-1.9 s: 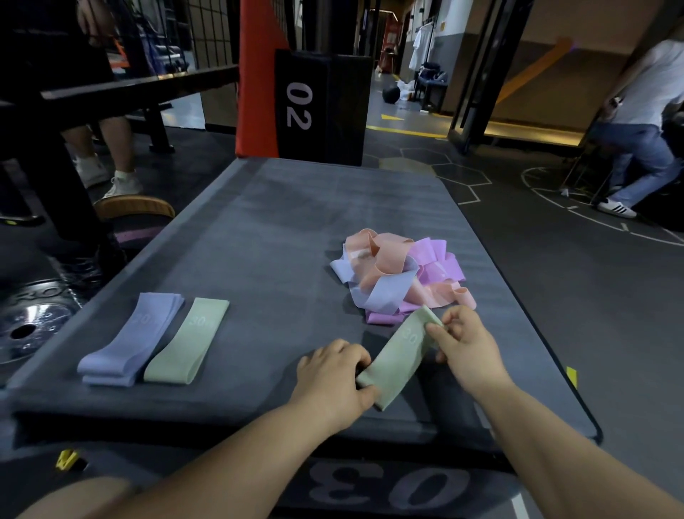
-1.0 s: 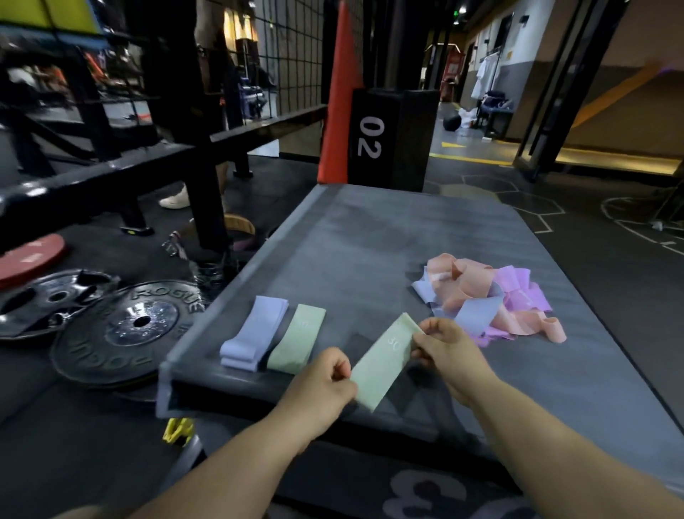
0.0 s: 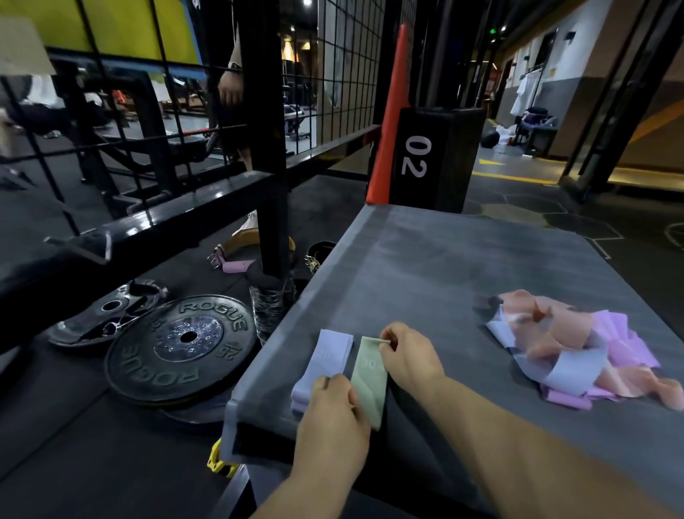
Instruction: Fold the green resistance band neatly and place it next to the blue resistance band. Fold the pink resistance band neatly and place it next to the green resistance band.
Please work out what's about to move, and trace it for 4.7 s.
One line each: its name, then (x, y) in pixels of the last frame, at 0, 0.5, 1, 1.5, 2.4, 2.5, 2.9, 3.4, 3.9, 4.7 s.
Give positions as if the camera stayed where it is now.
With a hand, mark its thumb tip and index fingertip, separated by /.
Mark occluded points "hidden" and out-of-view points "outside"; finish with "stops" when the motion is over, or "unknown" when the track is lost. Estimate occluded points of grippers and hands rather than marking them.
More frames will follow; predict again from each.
pink resistance band: (558, 327) (558, 327) (558, 327) (558, 327) (558, 327) (558, 327) (558, 327) (558, 327) (558, 327) (567, 315)
left hand: (353, 397)/(352, 400) (357, 396)/(356, 403) (358, 388)/(358, 389) (362, 384)/(342, 358) (356, 397)/(344, 359) (358, 398)/(344, 359) (359, 395)/(341, 353) (400, 381)/(391, 356) (556, 434)/(541, 410) (560, 323)/(546, 320)
right hand: (389, 343)/(384, 341) (388, 341)/(384, 338) (375, 352)/(378, 327) (367, 367)/(372, 333) (367, 371)/(367, 337) (365, 372)/(366, 335) (369, 374)/(364, 337) (423, 378)/(419, 354) (616, 431)/(606, 410) (618, 390)/(613, 352)

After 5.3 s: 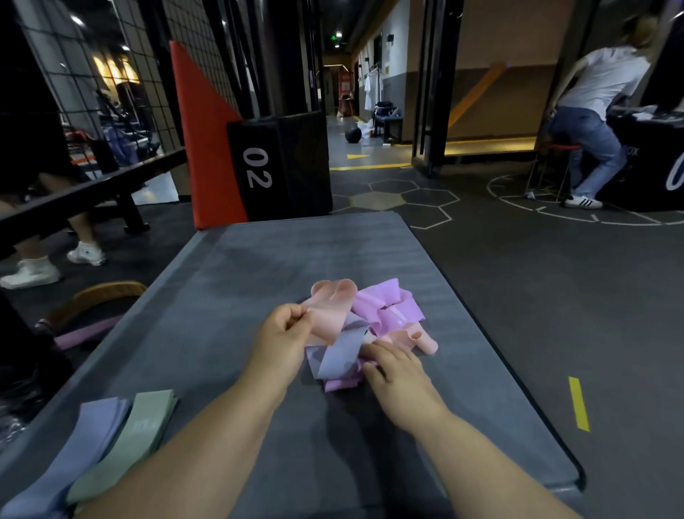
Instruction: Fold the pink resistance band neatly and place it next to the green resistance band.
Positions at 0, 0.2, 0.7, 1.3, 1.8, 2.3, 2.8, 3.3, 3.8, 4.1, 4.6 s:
pink resistance band: (329, 309) (321, 347) (316, 398) (341, 395) (369, 402) (342, 416) (337, 448) (336, 459) (344, 459) (348, 439) (339, 443)
left hand: (308, 313)/(313, 318) (311, 371)/(310, 379) (331, 477)/(333, 485) (288, 379)/(277, 364) (311, 369)/(301, 380) (244, 409)/(244, 414) (255, 453)/(243, 432) (242, 427)/(246, 437) (247, 452)/(252, 444) (232, 444)/(241, 438) (218, 438)/(227, 432)
right hand: (365, 361)/(357, 349) (372, 359)/(357, 361) (331, 424)/(346, 405) (410, 431)/(415, 435) (432, 410)/(434, 407) (446, 389)/(438, 380) (431, 434)/(419, 399) (410, 419)/(423, 402) (423, 423)/(433, 416) (445, 406)/(450, 396) (436, 419)/(443, 409)

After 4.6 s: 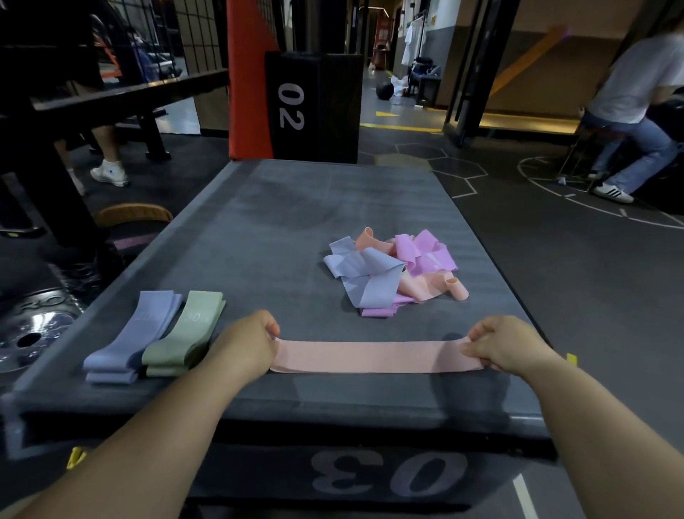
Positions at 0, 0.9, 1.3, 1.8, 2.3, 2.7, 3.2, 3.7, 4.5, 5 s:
pink resistance band: (375, 356) (450, 353) (372, 345) (384, 340) (368, 351) (366, 356) (366, 357) (366, 357) (369, 340) (392, 344)
left hand: (267, 336)/(275, 333) (355, 331)/(357, 330) (369, 376)/(360, 313) (351, 353)/(349, 305) (335, 364)/(331, 331) (336, 369)/(326, 342) (337, 376)/(326, 350) (327, 360)/(329, 341) (329, 348)/(326, 339) (351, 361)/(361, 357)
right hand: (463, 351)/(471, 344) (353, 359)/(361, 355) (386, 336)/(380, 339) (415, 320)/(413, 319) (417, 349)/(414, 344) (404, 348)/(411, 341) (410, 357)/(409, 344) (417, 358)/(411, 328) (424, 335)/(412, 331) (428, 334)/(428, 333)

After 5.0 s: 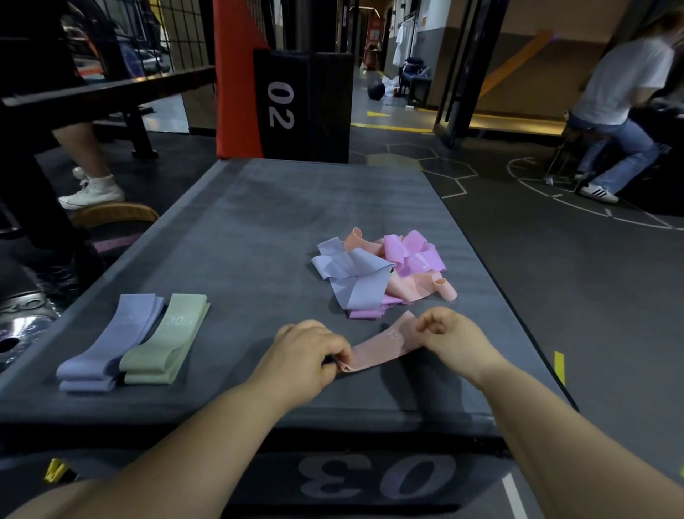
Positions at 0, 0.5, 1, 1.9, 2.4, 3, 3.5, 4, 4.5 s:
pink resistance band: (381, 346) (386, 356) (383, 357) (379, 359) (380, 357) (379, 358) (367, 351) (306, 343) (273, 339)
left hand: (338, 363)/(349, 359) (356, 369)/(352, 371) (353, 366)/(368, 337) (352, 370)/(364, 336) (359, 369)/(348, 357) (354, 354)/(347, 327) (329, 362)/(328, 362) (273, 366)/(267, 371) (244, 359)/(237, 355)
right hand: (416, 335)/(417, 334) (427, 346)/(410, 314) (421, 348)/(400, 318) (400, 354)/(402, 320) (419, 343)/(408, 315) (413, 334)/(430, 347) (395, 317)/(408, 334) (327, 307)/(325, 303) (293, 301)/(286, 291)

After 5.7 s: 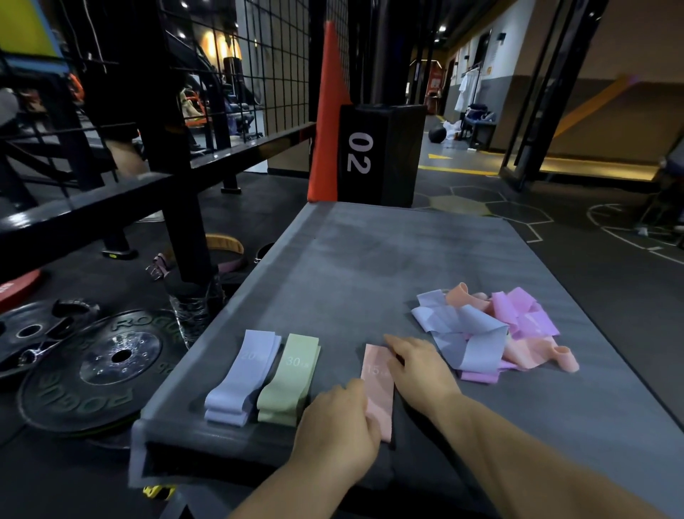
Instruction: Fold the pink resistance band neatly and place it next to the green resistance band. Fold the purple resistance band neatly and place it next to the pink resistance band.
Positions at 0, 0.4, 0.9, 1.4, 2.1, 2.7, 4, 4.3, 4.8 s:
purple resistance band: (524, 314) (524, 314) (524, 314) (524, 314) (534, 314) (535, 313) (510, 425) (509, 417) (521, 417)
left hand: (365, 400)/(360, 393) (378, 434)/(370, 421) (375, 418)/(372, 389) (433, 391)/(423, 357) (531, 317)/(522, 306) (530, 302)/(529, 303) (476, 462)/(480, 428) (462, 440)/(470, 427) (441, 424)/(461, 420)
right hand: (394, 351)/(384, 336) (377, 365)/(374, 338) (376, 367)/(371, 340) (512, 372)/(497, 350) (553, 363)/(552, 331) (571, 350)/(569, 335) (574, 390)/(579, 365) (570, 379)/(565, 372) (635, 430)/(638, 441)

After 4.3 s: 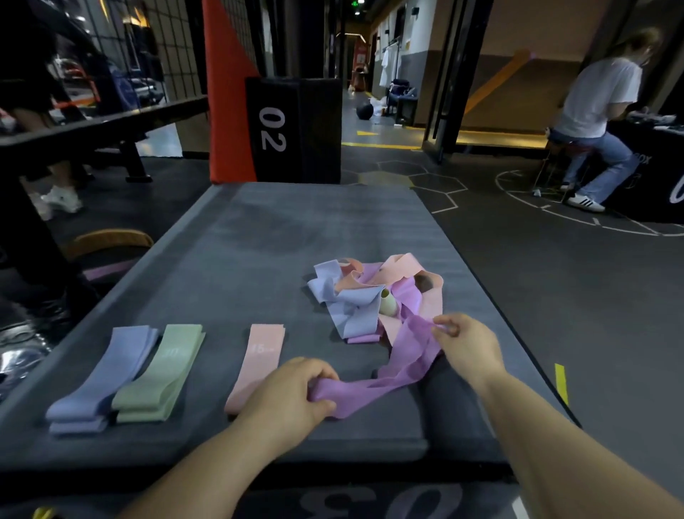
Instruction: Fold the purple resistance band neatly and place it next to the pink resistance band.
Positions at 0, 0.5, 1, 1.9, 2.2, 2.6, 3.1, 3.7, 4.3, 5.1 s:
purple resistance band: (391, 370) (399, 368) (403, 374) (409, 374) (415, 348) (416, 355) (422, 386) (427, 386) (403, 394) (422, 387)
left hand: (333, 400)/(337, 387) (313, 390)/(332, 382) (343, 377)/(353, 367) (330, 382)/(340, 351) (327, 372)/(339, 341) (326, 375)/(340, 348) (377, 384)/(355, 384) (380, 382)/(366, 395) (345, 385)/(336, 393) (329, 380)/(317, 394)
right hand: (437, 326)/(435, 321) (485, 361)/(485, 370) (466, 372)/(470, 350) (487, 326)/(475, 326) (502, 314)/(487, 311) (512, 318)/(498, 315) (485, 345)/(487, 355) (483, 366)/(474, 364) (437, 392)/(439, 379) (488, 353)/(491, 345)

